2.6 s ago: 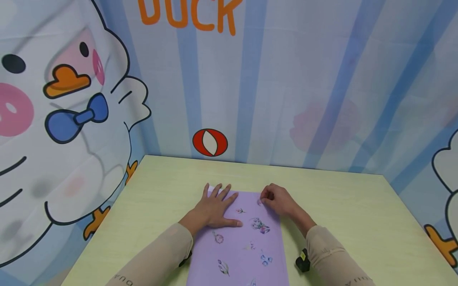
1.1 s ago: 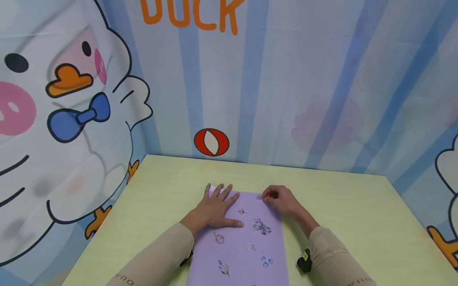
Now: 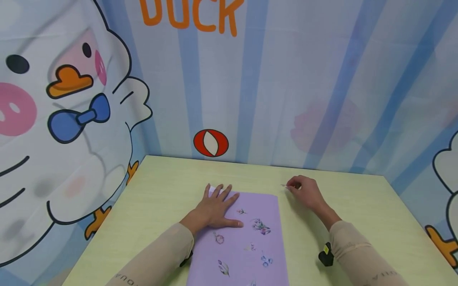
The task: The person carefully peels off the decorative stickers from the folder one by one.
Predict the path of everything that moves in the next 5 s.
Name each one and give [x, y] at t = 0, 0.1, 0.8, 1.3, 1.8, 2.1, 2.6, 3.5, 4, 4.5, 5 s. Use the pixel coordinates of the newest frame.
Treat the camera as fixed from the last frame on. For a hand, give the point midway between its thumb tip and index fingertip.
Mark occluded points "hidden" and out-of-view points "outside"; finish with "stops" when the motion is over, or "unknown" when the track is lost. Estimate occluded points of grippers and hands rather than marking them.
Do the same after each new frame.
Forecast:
right hand: [283, 183] [286, 182] [286, 187] [287, 187] [280, 184] [269, 186] [247, 195] [241, 201] stops

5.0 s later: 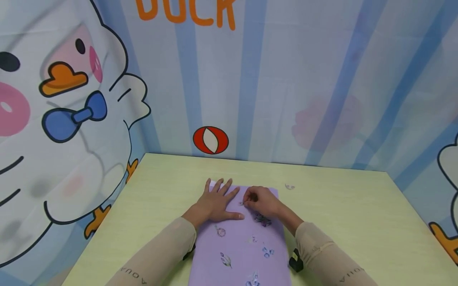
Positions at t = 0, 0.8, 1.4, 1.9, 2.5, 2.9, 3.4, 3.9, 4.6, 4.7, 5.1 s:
small rosebud sticker: [242, 202] [243, 198] [266, 186] [289, 182] [304, 185] stops

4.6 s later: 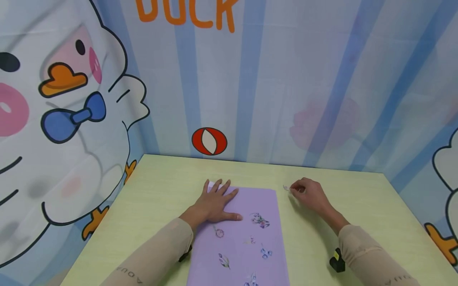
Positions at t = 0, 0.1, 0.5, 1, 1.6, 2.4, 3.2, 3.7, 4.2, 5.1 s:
large purple bouquet sticker: [260, 220] [260, 220] [260, 220] [260, 220] [256, 215] [256, 214] [256, 213] [255, 212] [266, 196] [296, 186]
right hand: [286, 186] [283, 187] [268, 193] [256, 203] [254, 208] [256, 208] [257, 206] [257, 206] [266, 194] [294, 182]

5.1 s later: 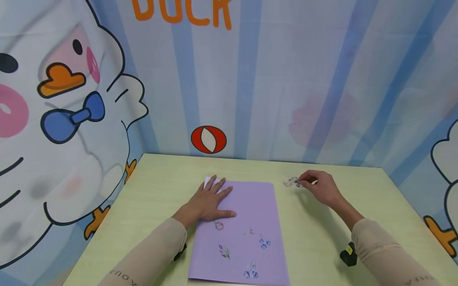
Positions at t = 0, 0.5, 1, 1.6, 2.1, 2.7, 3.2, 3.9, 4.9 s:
large purple bouquet sticker: [296, 182] [310, 179] [321, 178] [320, 186] stops
right hand: [293, 178] [307, 176] [315, 176] [315, 185] [316, 184] [307, 184] [288, 189] [259, 207] [248, 222]

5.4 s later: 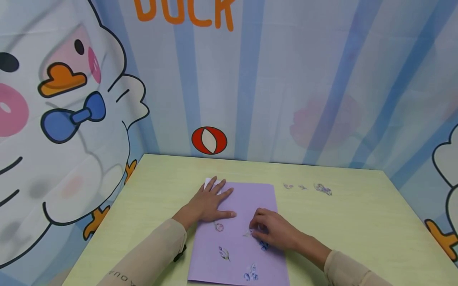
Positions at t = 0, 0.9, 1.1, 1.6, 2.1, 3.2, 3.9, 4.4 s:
pale flower sprig sticker: [248, 234] [249, 232] [251, 229] [270, 213] [286, 199] [344, 186] [341, 190] [342, 191]
right hand: [248, 224] [250, 222] [252, 220] [270, 204] [283, 194] [337, 181] [335, 185] [337, 185]

